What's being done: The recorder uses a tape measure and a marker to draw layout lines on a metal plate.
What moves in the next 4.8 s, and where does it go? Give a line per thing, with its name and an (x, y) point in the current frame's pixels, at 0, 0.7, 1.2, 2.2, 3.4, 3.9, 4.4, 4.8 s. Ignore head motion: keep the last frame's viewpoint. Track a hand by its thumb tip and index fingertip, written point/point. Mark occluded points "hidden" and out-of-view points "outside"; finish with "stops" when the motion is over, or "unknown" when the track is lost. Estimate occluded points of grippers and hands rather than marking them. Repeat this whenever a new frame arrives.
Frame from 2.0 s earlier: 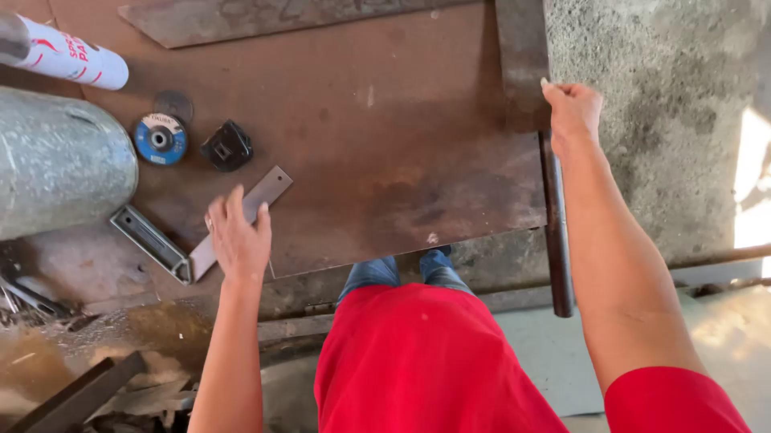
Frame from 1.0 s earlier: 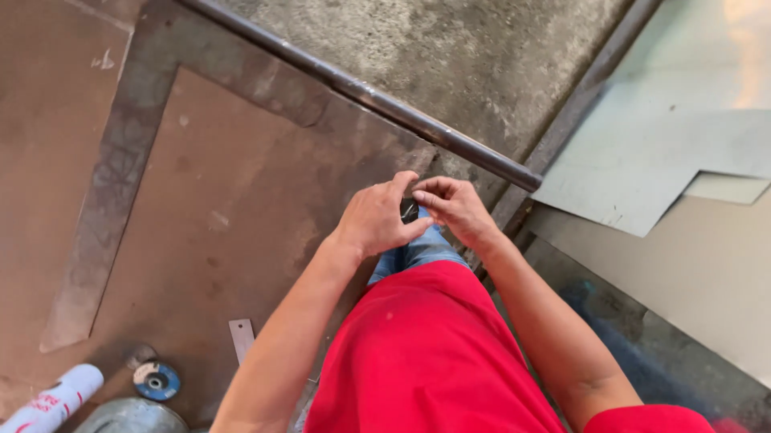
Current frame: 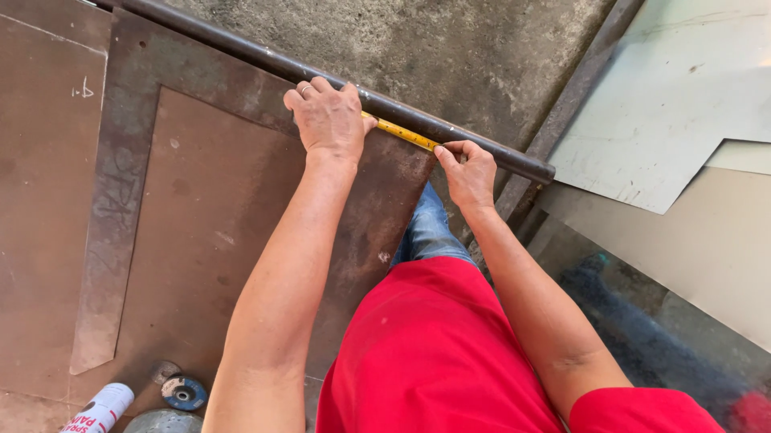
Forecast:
left hand: (373, 121)/(340, 100) (375, 128)/(336, 102) (378, 132)/(339, 102) (379, 131)/(340, 101) (386, 136)/(338, 101) stops
right hand: (440, 148)/(446, 147) (437, 147)/(441, 148) (427, 150)/(443, 152) (373, 196)/(402, 138) stops

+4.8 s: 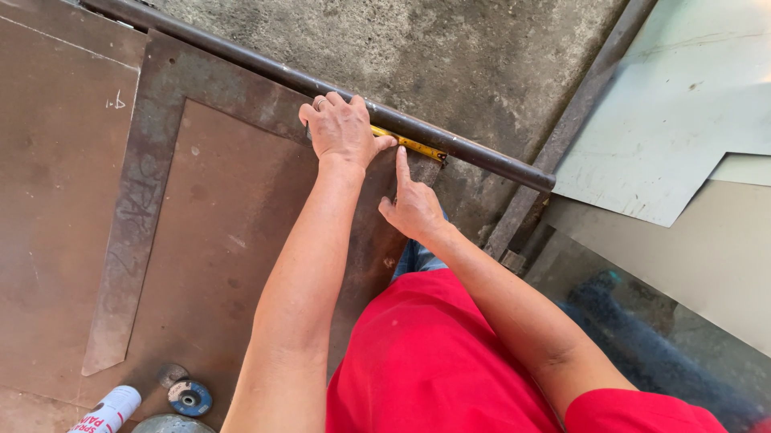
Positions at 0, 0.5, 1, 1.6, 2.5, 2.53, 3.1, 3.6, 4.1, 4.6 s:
black tape measure with yellow blade: (353, 125) (355, 127) (357, 126) (360, 130) (357, 130) (357, 131) (357, 130) (354, 132) (353, 133) (303, 166)
small white chalk marker: hidden hidden hidden (422, 170) (415, 157) (415, 157) (410, 153) (409, 162) (408, 155) hidden
left hand: (392, 145)/(350, 111) (393, 146)/(350, 113) (397, 147)/(355, 114) (401, 148)/(359, 117) (398, 149)/(356, 116) (397, 148)/(356, 116) (397, 147)/(355, 116) (395, 148)/(353, 117) (393, 150)/(353, 119) (337, 161)/(319, 149)
right hand: (385, 201)/(409, 147) (384, 202)/(409, 149) (383, 202)/(411, 149) (416, 171)/(417, 175) (415, 155)/(417, 157) (415, 155)/(417, 157) (412, 150)/(417, 152) (411, 161)/(414, 164) (407, 153)/(415, 152) (438, 235)/(435, 234)

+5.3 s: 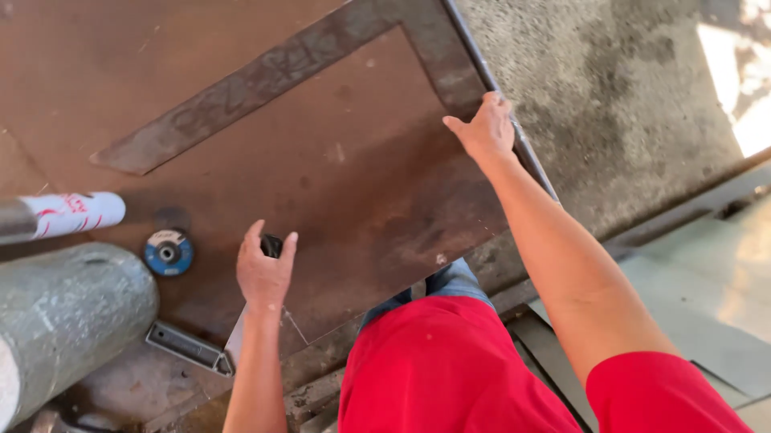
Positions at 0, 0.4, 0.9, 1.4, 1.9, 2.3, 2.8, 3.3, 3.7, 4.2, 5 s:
black tape measure with yellow blade: (271, 245) (234, 222) (256, 107) (226, 83) stops
large dark steel L-square: (301, 58) (295, 73) (303, 78) (314, 143) (346, 143) (396, 133) (409, 253) (408, 249) (410, 247) (406, 251) (412, 246)
left hand: (293, 236)/(259, 220) (259, 215)/(232, 203) (290, 111)/(265, 92) (251, 78)/(223, 62) (310, 172)/(288, 115) (293, 198)/(273, 143) (361, 314)/(330, 282) (357, 313)/(328, 282) (358, 311)/(330, 279) (344, 315)/(312, 288) (331, 323)/(294, 298)
right hand: (448, 123)/(488, 99) (441, 120)/(475, 99) (443, 127)/(472, 114) (437, 229)/(456, 225) (475, 240)/(499, 246) (596, 220)/(603, 233) (555, 278)/(576, 294) (491, 242)/(525, 199) (488, 239)/(520, 198) (493, 237)/(525, 198) (496, 236)/(529, 199)

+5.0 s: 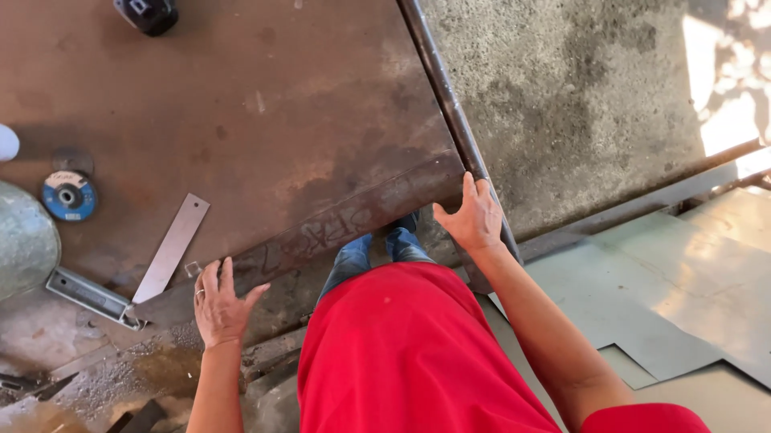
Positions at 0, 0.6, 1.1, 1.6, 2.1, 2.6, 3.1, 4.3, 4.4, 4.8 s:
large dark steel L-square: (358, 214) (348, 219) (353, 212) (361, 215) (362, 217) (350, 214) (346, 217) (301, 241) (287, 252) (273, 259)
small silver try square: (163, 265) (163, 265) (163, 265) (149, 249) (121, 255) (94, 274) stops
small white chalk marker: hidden hidden hidden hidden hidden hidden hidden (267, 220) (228, 247) (194, 263)
left hand: (266, 286)/(227, 260) (268, 289)/(224, 264) (235, 281)/(183, 272) (157, 277)/(143, 276) (138, 281)/(114, 287) (238, 297)/(196, 272) (236, 297)/(195, 272) (270, 257)/(202, 281) stops
right hand: (436, 206)/(471, 172) (432, 203)/(465, 167) (442, 197)/(473, 164) (445, 199)/(476, 166) (447, 200)/(478, 167) (440, 200)/(473, 169) (439, 202)/(474, 169) (270, 225)/(269, 220) (228, 249)/(226, 243) (193, 266)/(193, 263)

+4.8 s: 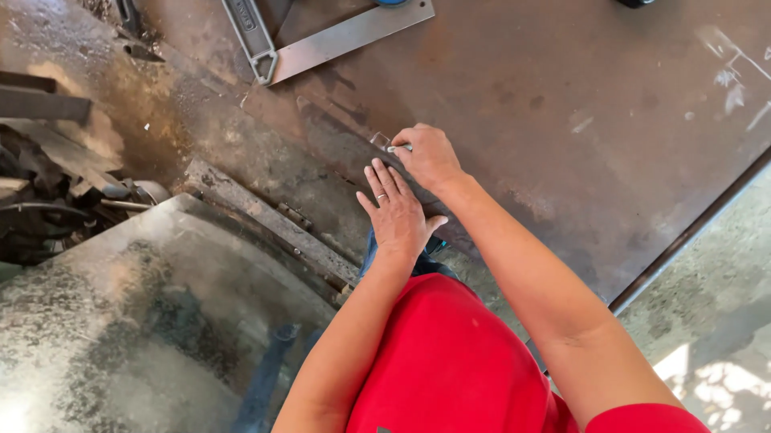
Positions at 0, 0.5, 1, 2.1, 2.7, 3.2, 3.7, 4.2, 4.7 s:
large dark steel L-square: (453, 229) (438, 226) (438, 227) (541, 269) (535, 274) (603, 337) (474, 375) (551, 408) (710, 245)
small white chalk marker: (399, 148) (392, 149) (385, 147) (604, 296) (577, 360) (585, 367) outside outside (511, 426)
left hand: (445, 222)/(386, 167) (444, 221)/(387, 166) (443, 217)/(385, 161) (449, 222)/(388, 162) (445, 221)/(385, 160) (433, 226)/(392, 157) (353, 219)/(374, 181) (469, 221)/(505, 200) (379, 148)/(374, 122)
right hand: (396, 150)/(395, 145) (393, 150)/(392, 143) (387, 151)/(387, 146) (613, 305)/(610, 302) (583, 369)/(586, 375) (579, 372)/(569, 377) outside outside (580, 376)/(567, 369)

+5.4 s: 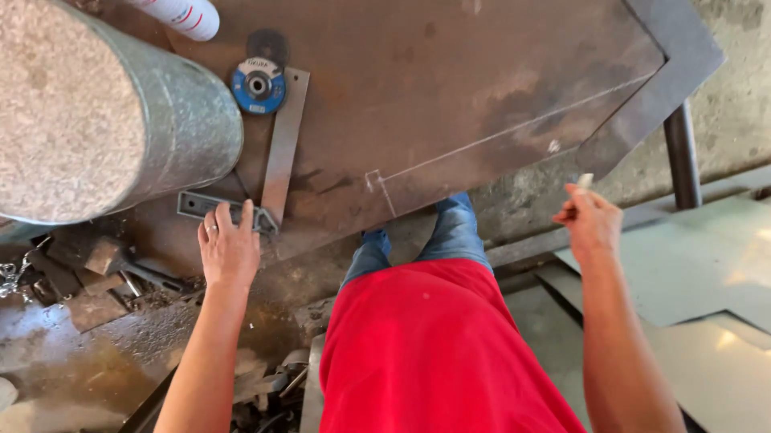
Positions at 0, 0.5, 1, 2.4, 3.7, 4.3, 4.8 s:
black tape measure with yellow blade: hidden hidden hidden outside (341, 243) stops
small silver try square: (279, 174) (287, 188) (331, 199) (284, 199) stops
small white chalk marker: (584, 182) (451, 244) (362, 250) (522, 161) hidden hidden (318, 150)
left hand: (255, 235)/(246, 200) (280, 256)/(268, 224) (343, 268)/(332, 254) outside (338, 230)/(335, 242) (340, 225)/(342, 254) (337, 224)/(343, 255)
right hand: (579, 192)/(569, 187) (466, 240)/(455, 240) (362, 250)/(360, 256) (503, 178)/(500, 185) (328, 179)/(324, 173) (323, 171)/(318, 165) (319, 168)/(307, 161)

